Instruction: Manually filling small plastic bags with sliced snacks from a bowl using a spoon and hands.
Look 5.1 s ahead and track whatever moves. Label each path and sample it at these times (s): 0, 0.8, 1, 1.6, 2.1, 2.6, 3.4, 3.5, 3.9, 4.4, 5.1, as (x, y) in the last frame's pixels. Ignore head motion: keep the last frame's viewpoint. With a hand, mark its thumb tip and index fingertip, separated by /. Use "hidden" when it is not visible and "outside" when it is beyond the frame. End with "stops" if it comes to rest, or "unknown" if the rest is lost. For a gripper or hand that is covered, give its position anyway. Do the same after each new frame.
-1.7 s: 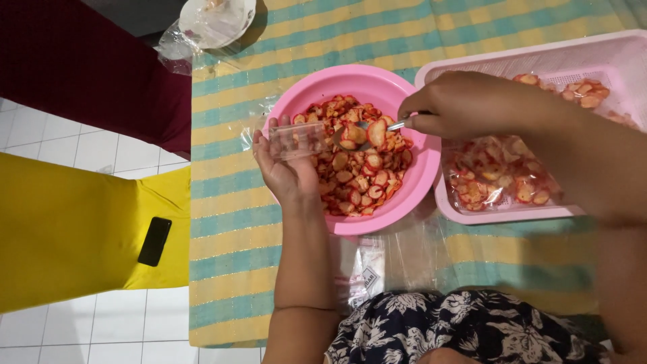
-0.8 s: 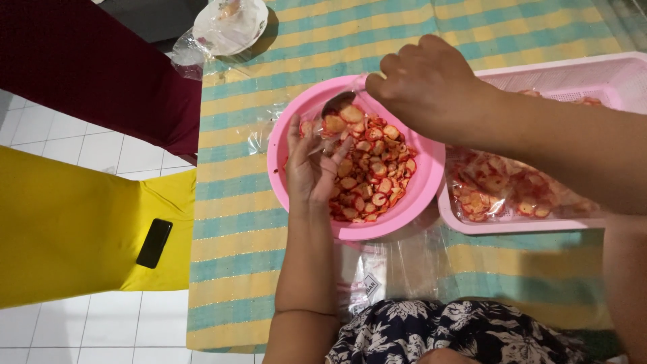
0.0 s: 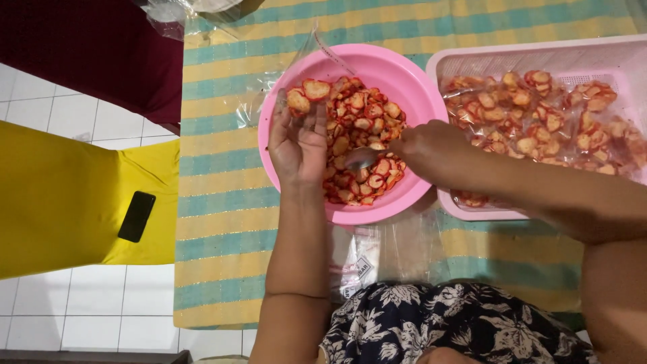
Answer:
metal spoon: (382, 153) (385, 166) (385, 168) (389, 170) (390, 170) (395, 166) (389, 173) (393, 165) (441, 73) (363, 71) (396, 121)
small clear plastic snack bag: (315, 81) (318, 81) (318, 82) (319, 82) (318, 82) (318, 81) (318, 81) (318, 81) (324, 82) (323, 91) (317, 95)
left hand: (284, 110)/(281, 92) (285, 111)/(282, 91) (285, 111)/(282, 90) (285, 112)/(282, 90) (285, 111)/(283, 90) (285, 111)/(282, 90) (284, 110)/(283, 91) (282, 110)/(282, 91) (289, 107)/(288, 95) (289, 103)/(294, 93) (282, 103)/(289, 90)
right hand: (408, 158)/(409, 157) (406, 168)/(407, 169) (406, 171)/(410, 171) (411, 174)/(418, 176) (414, 170)/(418, 172) (411, 167)/(421, 171) (407, 172)/(412, 176) (416, 164)/(411, 167) (480, 63)/(464, 70) (393, 61)/(411, 75) (419, 124)/(417, 121)

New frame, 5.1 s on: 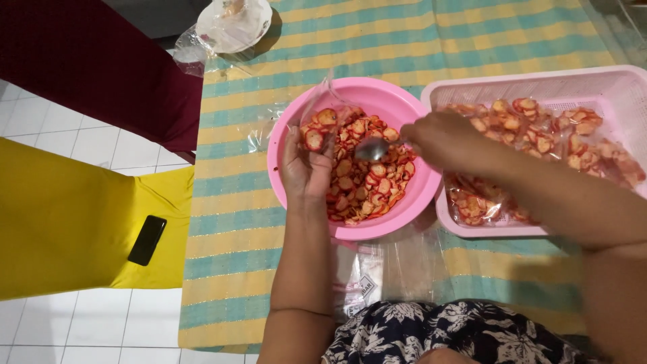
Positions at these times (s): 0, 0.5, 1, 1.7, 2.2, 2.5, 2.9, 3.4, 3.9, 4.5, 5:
metal spoon: (394, 144) (390, 157) stops
small clear plastic snack bag: (321, 120) (343, 130) (377, 146) (369, 135) (364, 142) (367, 143) (369, 144) (370, 139) (371, 136) (369, 135) (364, 134)
left hand: (291, 127)/(297, 116) (312, 129)/(308, 116) (343, 136)/(330, 111) (354, 138)/(354, 137) (346, 137)/(346, 136) (343, 135)/(343, 136) (340, 137)/(340, 138) (337, 130)/(338, 134) (349, 139)/(345, 142) (352, 140)/(342, 136) (345, 137)/(330, 127)
right hand: (415, 146)/(413, 143) (394, 140)/(382, 111) (386, 125)/(380, 121) (380, 143)/(379, 113) (380, 138)/(375, 126) (383, 131)/(382, 125) (388, 130)/(382, 127) (403, 127)/(388, 129) (405, 114)/(391, 112) (373, 145)/(378, 100) (380, 138)/(377, 102)

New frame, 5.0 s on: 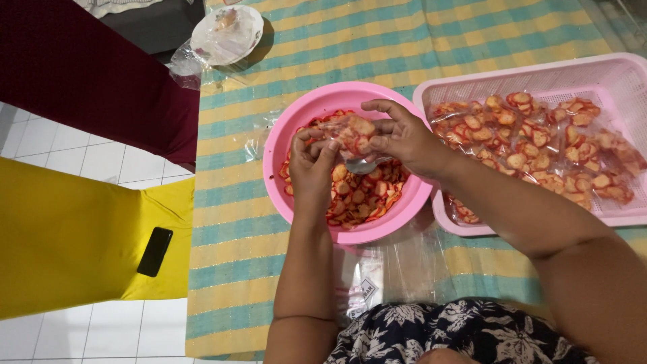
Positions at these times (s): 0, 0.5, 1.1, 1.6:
small clear plastic snack bag: (353, 136) (454, 83) (508, 127) (506, 127)
left hand: (334, 141)/(320, 132) (316, 136)/(311, 126) (315, 143)/(304, 129) (313, 142)/(302, 129)
right hand: (368, 140)/(364, 104) (466, 94)/(481, 52) (510, 144)/(495, 135) (533, 144)/(512, 124)

